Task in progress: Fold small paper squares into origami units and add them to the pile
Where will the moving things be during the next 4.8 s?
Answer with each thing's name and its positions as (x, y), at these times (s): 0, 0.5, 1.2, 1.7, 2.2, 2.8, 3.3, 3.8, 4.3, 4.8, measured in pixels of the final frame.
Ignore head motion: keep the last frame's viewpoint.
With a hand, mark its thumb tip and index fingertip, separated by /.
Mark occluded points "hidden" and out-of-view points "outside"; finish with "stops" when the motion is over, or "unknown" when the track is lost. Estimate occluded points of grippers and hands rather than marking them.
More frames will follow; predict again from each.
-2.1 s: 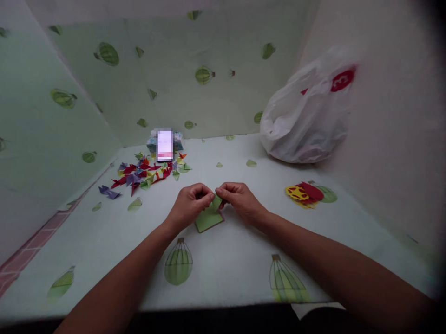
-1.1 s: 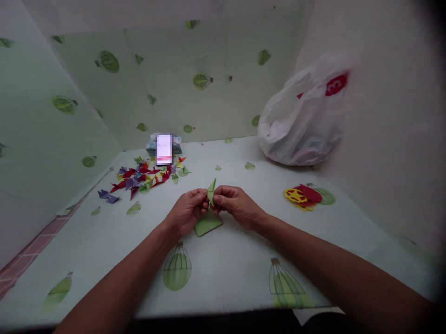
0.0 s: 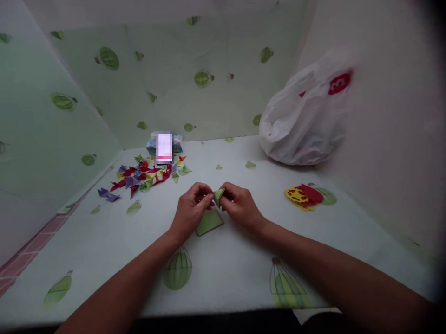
left hand: (216, 194)/(212, 194) (219, 199)/(215, 196) (214, 206)/(214, 208) (210, 189)/(215, 191) (214, 191)/(216, 196) (216, 194)/(213, 200) (216, 193)/(212, 199) (212, 190)/(208, 194) (213, 192)/(212, 197) (216, 194)/(213, 198)
right hand: (223, 199)/(222, 203) (221, 198)/(223, 200) (228, 202)/(225, 201) (222, 198)/(216, 206) (221, 198)/(216, 201) (221, 197)/(218, 202) (223, 195)/(216, 198) (221, 196)/(216, 191) (222, 194)/(218, 189) (221, 190)/(220, 185)

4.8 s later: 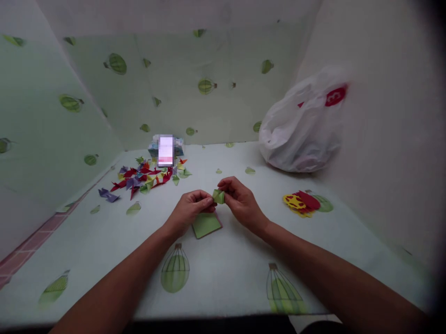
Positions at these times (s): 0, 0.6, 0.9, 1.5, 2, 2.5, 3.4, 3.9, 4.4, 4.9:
left hand: (216, 198)/(213, 201) (213, 196)/(209, 194) (215, 198)/(210, 190) (216, 199)/(212, 194) (216, 200)/(213, 196) (216, 200)/(213, 198) (219, 199)/(215, 210) (217, 198)/(213, 206) stops
right hand: (221, 194)/(220, 188) (218, 192)/(219, 193) (218, 194)/(217, 199) (218, 193)/(223, 196) (218, 193)/(221, 194) (218, 193)/(219, 198) (218, 193)/(223, 199) (215, 195)/(221, 202) (216, 195)/(222, 202) (220, 189)/(225, 200)

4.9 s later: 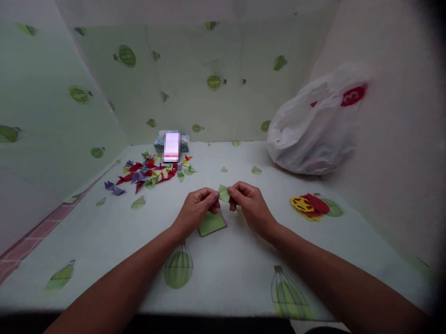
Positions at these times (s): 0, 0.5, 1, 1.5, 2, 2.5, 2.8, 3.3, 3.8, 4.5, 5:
small folded green paper: (224, 194) (221, 193) (224, 200) (227, 207) (223, 198) (220, 191) (219, 190) (218, 189) (222, 194) (220, 198) (219, 203)
left hand: (221, 192)/(219, 203) (218, 191)/(213, 204) (224, 198)/(216, 208) (226, 205)/(217, 213) (223, 196)/(214, 207) (217, 191)/(216, 197) (217, 190)/(214, 197) (216, 189)/(212, 196) (220, 193)/(216, 200) (222, 196)/(217, 202) (226, 200)/(217, 206)
right hand: (227, 188)/(231, 199) (225, 188)/(228, 201) (220, 194)/(228, 205) (220, 193)/(230, 208) (224, 188)/(228, 206) (220, 194)/(228, 203) (224, 189)/(225, 199) (223, 191)/(224, 200) (224, 195)/(225, 200) (221, 199)/(227, 203) (220, 196)/(226, 207)

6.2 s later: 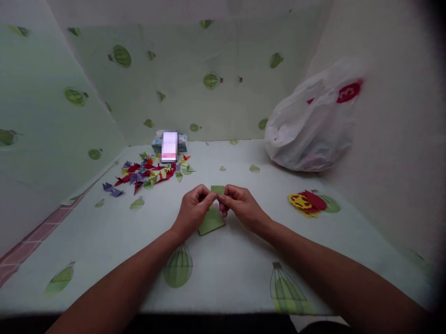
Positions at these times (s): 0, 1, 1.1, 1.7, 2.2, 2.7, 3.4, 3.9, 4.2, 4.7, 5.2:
left hand: (217, 193)/(208, 204) (213, 190)/(206, 185) (213, 189)/(204, 184) (213, 190)/(205, 187) (212, 190)/(205, 186) (212, 190)/(206, 186) (212, 191)/(207, 188) (220, 197)/(214, 189) (219, 195)/(215, 188) (219, 195)/(216, 190) (220, 197)/(218, 191)
right hand: (216, 196)/(225, 203) (219, 192)/(219, 200) (219, 192)/(218, 199) (219, 193)/(219, 200) (218, 193)/(218, 200) (218, 193)/(218, 200) (218, 193)/(219, 201) (221, 190)/(223, 200) (221, 190)/(223, 200) (222, 189)/(223, 200) (220, 192)/(222, 200)

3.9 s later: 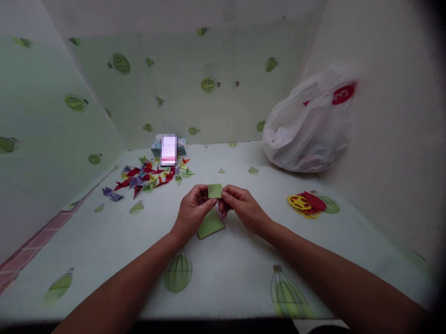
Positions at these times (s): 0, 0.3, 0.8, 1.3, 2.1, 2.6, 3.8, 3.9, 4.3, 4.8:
left hand: (220, 199)/(213, 192) (218, 198)/(214, 191) (218, 197)/(215, 192) (219, 200)/(217, 193) (213, 193)/(212, 196) (213, 192)/(212, 195) (215, 193)/(212, 197) (215, 194)/(212, 197) (221, 199)/(218, 197) (220, 198)/(216, 199)
right hand: (220, 193)/(222, 203) (220, 192)/(222, 203) (221, 191)/(222, 203) (219, 195)/(221, 203) (217, 202)/(221, 204) (220, 206)/(215, 191) (218, 205)/(216, 198) (219, 205)/(216, 197) (220, 198)/(220, 198) (219, 197)/(223, 199)

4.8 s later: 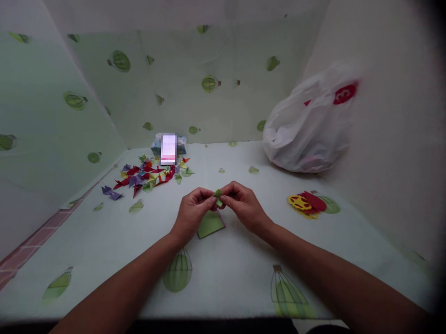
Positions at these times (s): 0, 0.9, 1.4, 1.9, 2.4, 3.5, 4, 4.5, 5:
left hand: (220, 198)/(216, 198) (218, 197)/(216, 198) (219, 197)/(217, 199) (217, 195)/(213, 197) (218, 197)/(218, 186) (214, 194)/(214, 194) (214, 193)/(212, 191) (216, 196)/(210, 193) (221, 198)/(216, 205)

